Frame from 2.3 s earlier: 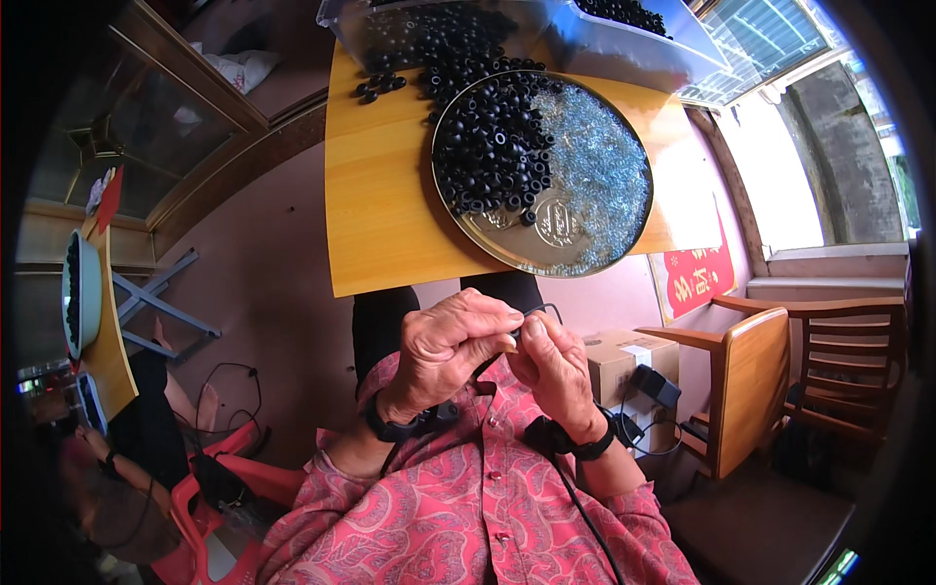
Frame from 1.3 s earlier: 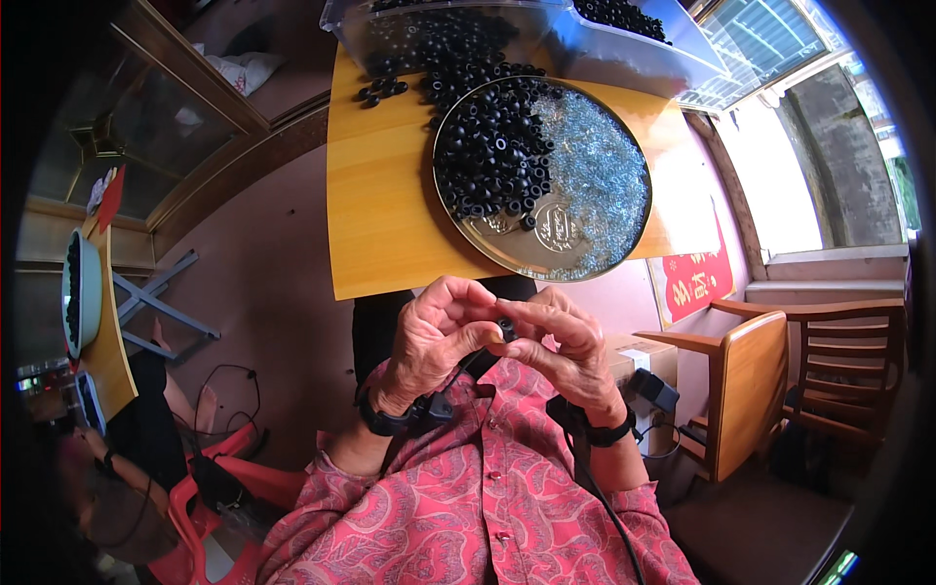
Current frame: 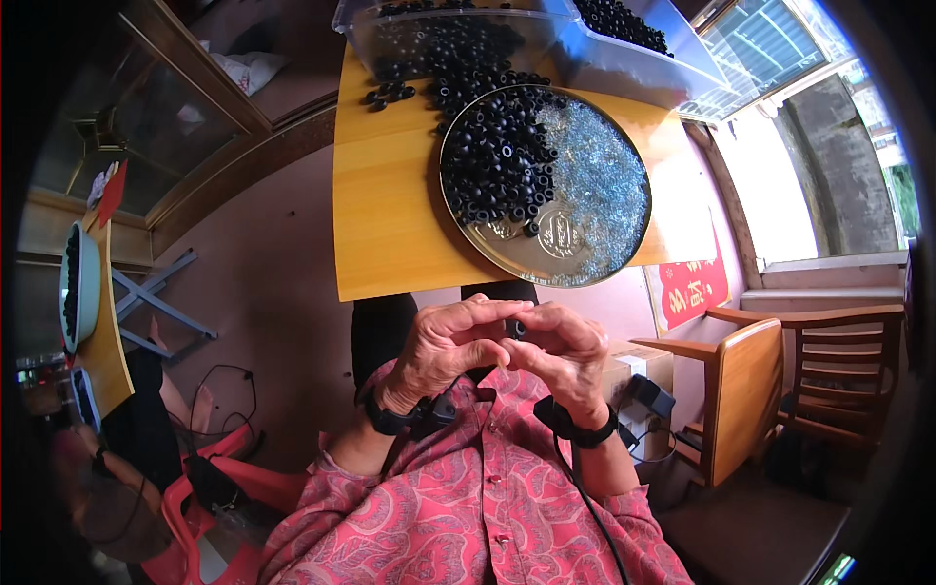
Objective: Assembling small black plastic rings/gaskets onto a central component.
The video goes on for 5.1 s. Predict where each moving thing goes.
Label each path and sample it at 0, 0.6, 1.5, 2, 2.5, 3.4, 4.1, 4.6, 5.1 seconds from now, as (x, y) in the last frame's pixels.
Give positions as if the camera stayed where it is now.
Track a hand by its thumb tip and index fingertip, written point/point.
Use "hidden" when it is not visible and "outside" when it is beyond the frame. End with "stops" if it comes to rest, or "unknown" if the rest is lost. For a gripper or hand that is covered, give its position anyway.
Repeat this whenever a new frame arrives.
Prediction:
black plastic ring: hidden hidden hidden hidden (490, 254) (498, 273) stops
left hand: (511, 356)/(523, 307) (508, 327)/(511, 293) (474, 98)/(475, 97) (475, 228)/(464, 212) (491, 263)/(489, 247) (486, 273)/(500, 259) (479, 275)/(493, 262) stops
right hand: (508, 347)/(523, 319) (508, 335)/(514, 299) (541, 322)/(549, 295) (531, 320)/(536, 295) (546, 308)/(552, 291) (598, 268)/(602, 253) (590, 271)/(593, 262) (552, 286)/(554, 273) (556, 267)/(563, 263)

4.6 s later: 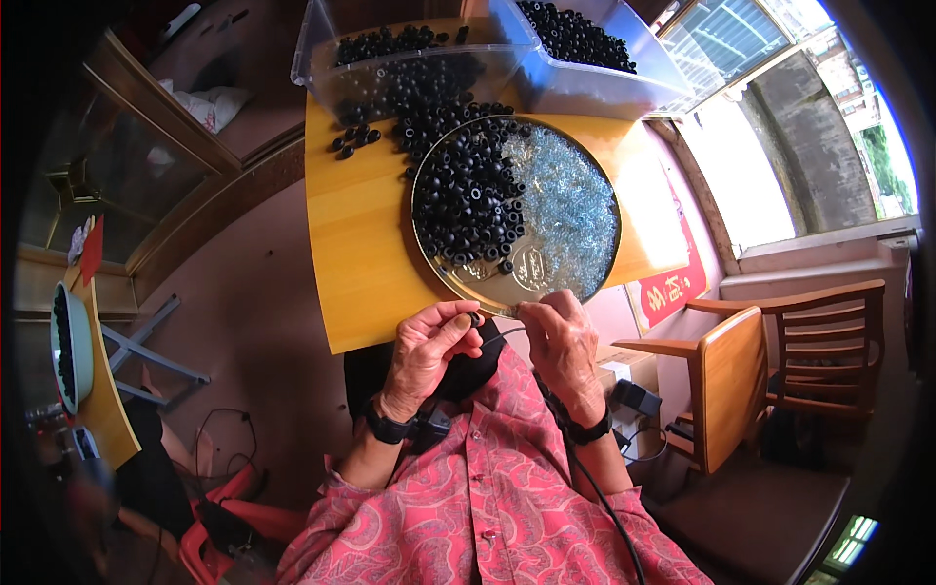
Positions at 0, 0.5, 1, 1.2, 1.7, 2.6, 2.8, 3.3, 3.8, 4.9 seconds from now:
black plastic ring: (475, 319) (475, 319) (474, 319) (472, 318) (469, 316) (478, 326) (481, 330) (476, 334) (473, 332) (438, 331)
right hand: (529, 317)/(529, 306) (531, 298)/(537, 294) (528, 296)/(533, 295) (538, 292)/(544, 286) (538, 285)/(541, 281) (497, 333)/(497, 323) (496, 334)/(499, 327) (484, 334)/(495, 333) (487, 328)/(485, 331) (456, 294)/(446, 258)

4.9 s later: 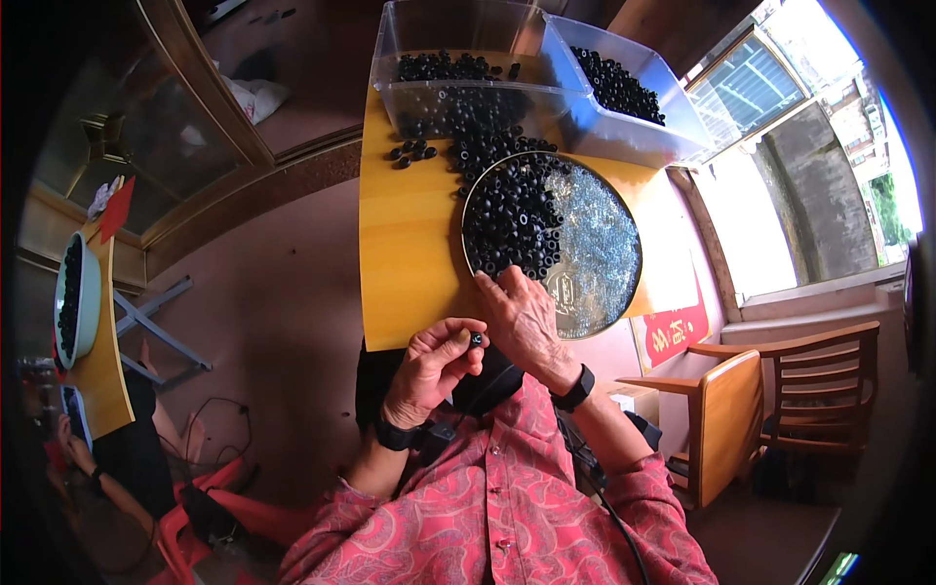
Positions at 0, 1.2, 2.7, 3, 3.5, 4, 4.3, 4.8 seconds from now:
black plastic ring: (477, 339) (493, 333) (515, 340) stops
left hand: (462, 333)/(479, 324) (479, 326)/(497, 317) (499, 333)/(518, 327) stops
right hand: (492, 309)/(488, 274) (525, 314)/(525, 299) (540, 343)/(540, 327) (539, 347)/(543, 331) (535, 348)/(539, 331) (532, 349)/(534, 335) stops

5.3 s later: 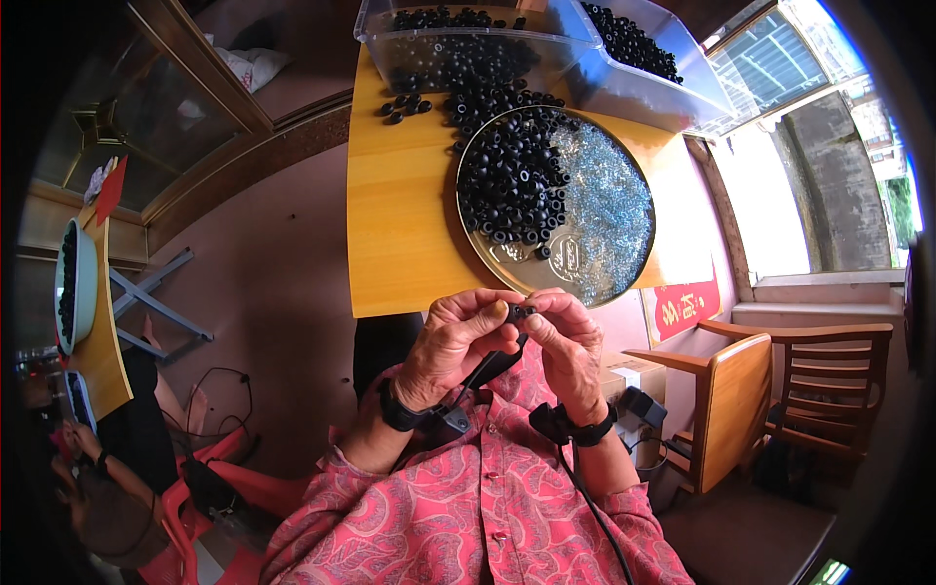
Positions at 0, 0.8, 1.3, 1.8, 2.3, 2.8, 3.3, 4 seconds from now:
black plastic ring: (515, 312) (512, 315) (513, 319) (506, 326) (499, 323) (499, 326) hidden hidden
left hand: (499, 305)/(516, 298) (498, 307)/(515, 299) (499, 312)/(516, 304) (496, 321)/(503, 316) (486, 319)/(493, 311) (488, 324)/(495, 317) (492, 328)/(498, 321) (495, 330)/(498, 326)
right hand: (531, 321)/(533, 309) (523, 327)/(531, 317) (524, 330)/(531, 323) (516, 336)/(521, 331) (510, 334)/(511, 325) (507, 335)/(509, 326) (488, 348)/(503, 338) (483, 349)/(501, 335)

